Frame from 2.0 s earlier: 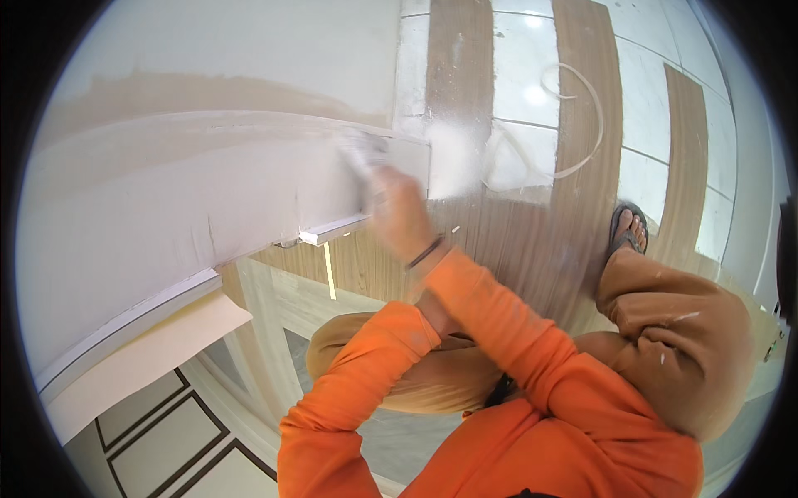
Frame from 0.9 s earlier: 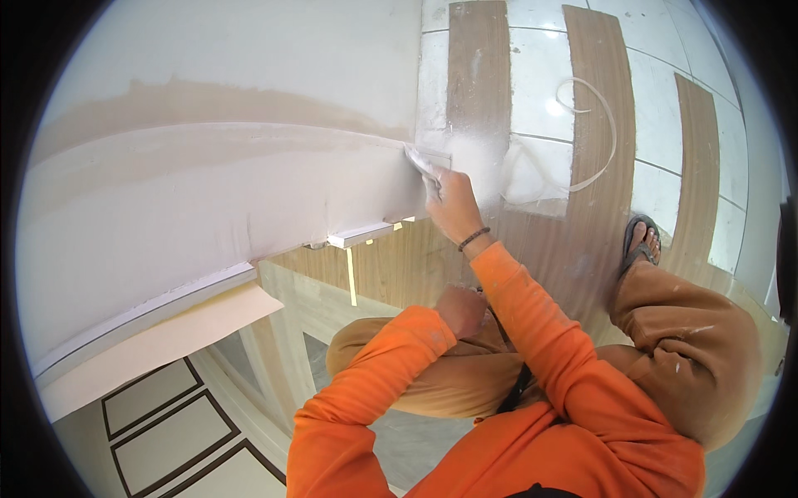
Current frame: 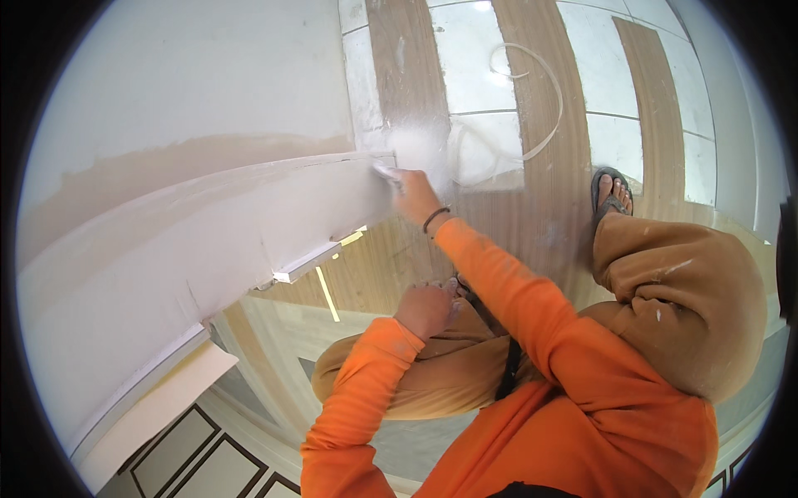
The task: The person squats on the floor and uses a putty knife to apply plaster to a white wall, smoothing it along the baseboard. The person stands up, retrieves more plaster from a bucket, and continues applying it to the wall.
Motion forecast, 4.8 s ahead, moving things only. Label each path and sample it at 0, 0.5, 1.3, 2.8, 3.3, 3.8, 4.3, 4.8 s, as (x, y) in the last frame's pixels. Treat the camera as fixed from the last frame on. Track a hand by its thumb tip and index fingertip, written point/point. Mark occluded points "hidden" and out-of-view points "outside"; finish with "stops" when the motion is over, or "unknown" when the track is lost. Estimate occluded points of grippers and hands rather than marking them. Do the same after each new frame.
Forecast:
dusty gray sanding pad: (387, 174) (395, 169) (351, 182) (346, 172) (387, 166) (347, 181) (364, 175) (334, 181)
left hand: (455, 307)/(449, 288) (450, 302)/(444, 281) (441, 303)/(443, 278) (447, 304)/(442, 288) (434, 304)/(431, 286) (443, 301)/(438, 289) (444, 295)/(443, 278) (456, 288)/(456, 267)
right hand: (395, 181)/(374, 162) (400, 181)/(380, 157) (368, 205)/(346, 175) (365, 196)/(342, 165) (383, 178)/(370, 148) (349, 189)/(342, 164) (373, 185)/(351, 162) (344, 198)/(322, 173)

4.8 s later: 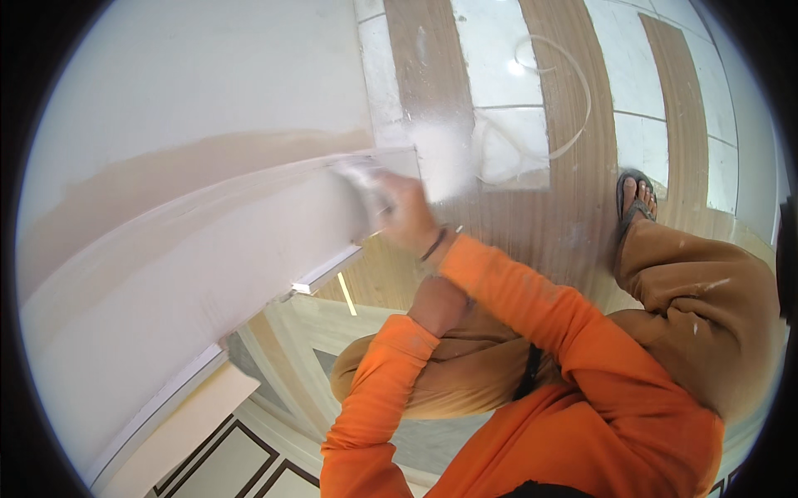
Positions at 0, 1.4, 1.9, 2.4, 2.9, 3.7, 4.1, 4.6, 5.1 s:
dusty gray sanding pad: (357, 178) (364, 184) (408, 168) (388, 167) (375, 203) (390, 179) (394, 173) (423, 185) (427, 170)
left hand: (481, 288)/(481, 266) (467, 296)/(460, 279) (462, 297)/(456, 282) (476, 292)/(469, 279) (462, 273)/(455, 271) (426, 270)/(422, 270) (431, 270)/(426, 268) (446, 252)/(442, 252) (466, 259)/(462, 257)
right hand: (367, 196)/(343, 170) (379, 205)/(361, 177) (409, 181)/(403, 167) (385, 171)/(372, 149) (381, 220)/(369, 203) (390, 194)/(384, 182) (395, 183)/(388, 168) (413, 185)/(409, 171) (423, 165)/(420, 152)

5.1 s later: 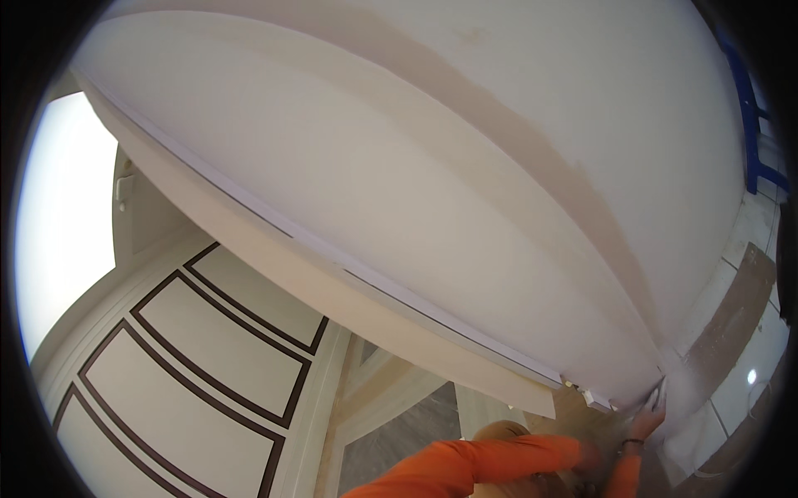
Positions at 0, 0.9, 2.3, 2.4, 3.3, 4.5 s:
dusty gray sanding pad: (655, 396) (656, 375) (632, 364) (628, 363) (649, 369) (651, 383)
left hand: (594, 465)/(593, 462) (582, 471)/(588, 465) (571, 468)/(585, 458) (570, 467)/(579, 459) (562, 474)/(572, 461) (574, 475)/(581, 463)
right hand: (657, 391)/(664, 381) (650, 384)/(658, 365) (637, 384)/(646, 364) (634, 388)/(646, 367) (635, 387)/(649, 364) (645, 387)/(656, 371)

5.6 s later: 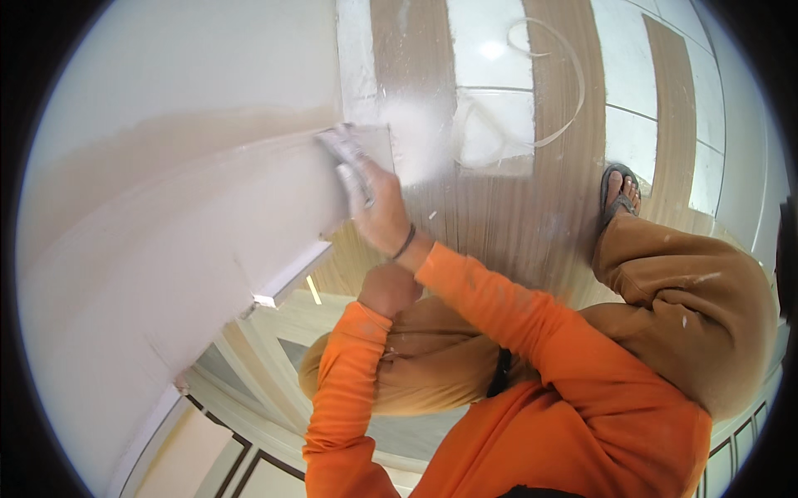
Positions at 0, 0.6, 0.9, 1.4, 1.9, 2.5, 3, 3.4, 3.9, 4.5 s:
dusty gray sanding pad: (343, 152) (385, 153) (392, 145) (380, 147) (368, 148) (341, 156) (360, 148) (373, 152) (381, 148) (361, 154)
left hand: (422, 277)/(414, 258) (422, 267)/(414, 250) (425, 269)/(415, 249) (423, 269)/(416, 252) (427, 266)/(420, 249) (426, 268)/(416, 254) (413, 265)/(407, 246) stops
right hand: (358, 164)/(351, 136) (389, 162)/(379, 135) (389, 153)/(380, 127) (385, 157)/(374, 134) (375, 154)/(358, 127) (352, 165)/(333, 136) (368, 154)/(352, 125) (386, 162)/(368, 131) (383, 156)/(361, 125) (372, 160)/(351, 130)

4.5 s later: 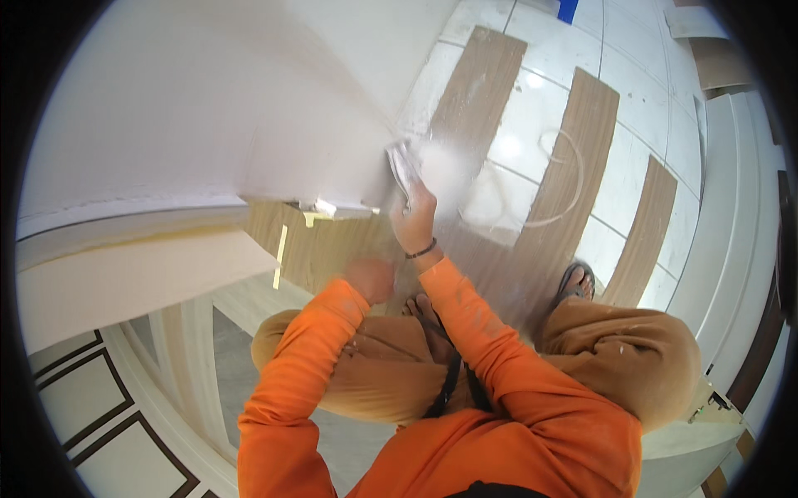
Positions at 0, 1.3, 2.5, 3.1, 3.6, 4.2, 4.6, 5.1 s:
dusty gray sanding pad: (403, 168) (409, 124) (427, 168) (424, 166) (439, 167) (435, 169) (413, 169) (419, 168)
left hand: (389, 283)/(386, 268) (385, 291)/(388, 274) (385, 278)/(391, 255) (376, 281)/(381, 259) (375, 274)/(379, 253) (375, 270)/(379, 248) stops
right hand: (407, 177)/(407, 146) (351, 181)/(357, 122) (403, 180)/(408, 163) (403, 185)/(408, 163) (408, 179)/(419, 153) (405, 184)/(416, 152) (399, 190)/(409, 155) (402, 192)/(410, 160)

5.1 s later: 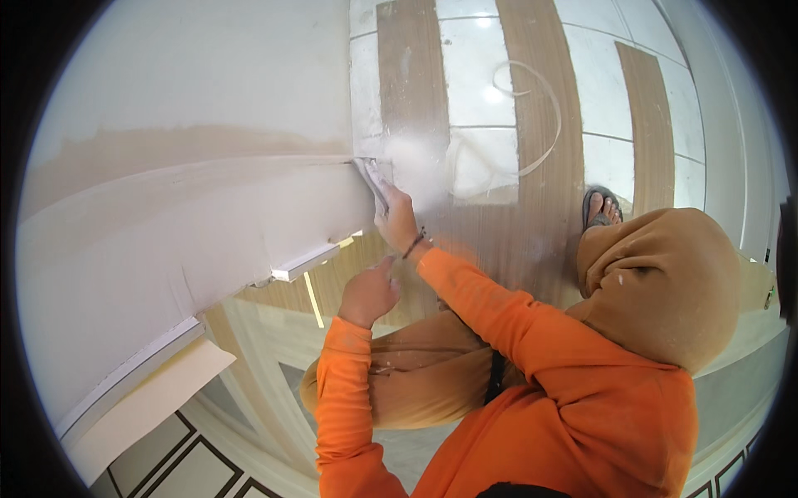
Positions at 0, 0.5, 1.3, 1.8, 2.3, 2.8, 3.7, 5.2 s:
dusty gray sanding pad: (373, 179) (382, 180) (422, 158) (416, 171) (404, 161) (419, 128) (476, 143) (476, 143)
left hand: (392, 281)/(391, 256) (390, 279)/(389, 254) (435, 279)/(433, 240) (434, 275)/(430, 235) (437, 268)/(437, 229) (442, 269)/(439, 231) (466, 273)/(463, 243) (453, 274)/(451, 237)
right hand: (386, 197)/(378, 166) (392, 193)/(388, 170) (434, 154)/(437, 142) (422, 159)/(430, 147) (419, 160)/(429, 154) (425, 129)/(439, 126) (431, 259)/(404, 255) (464, 217)/(432, 201)

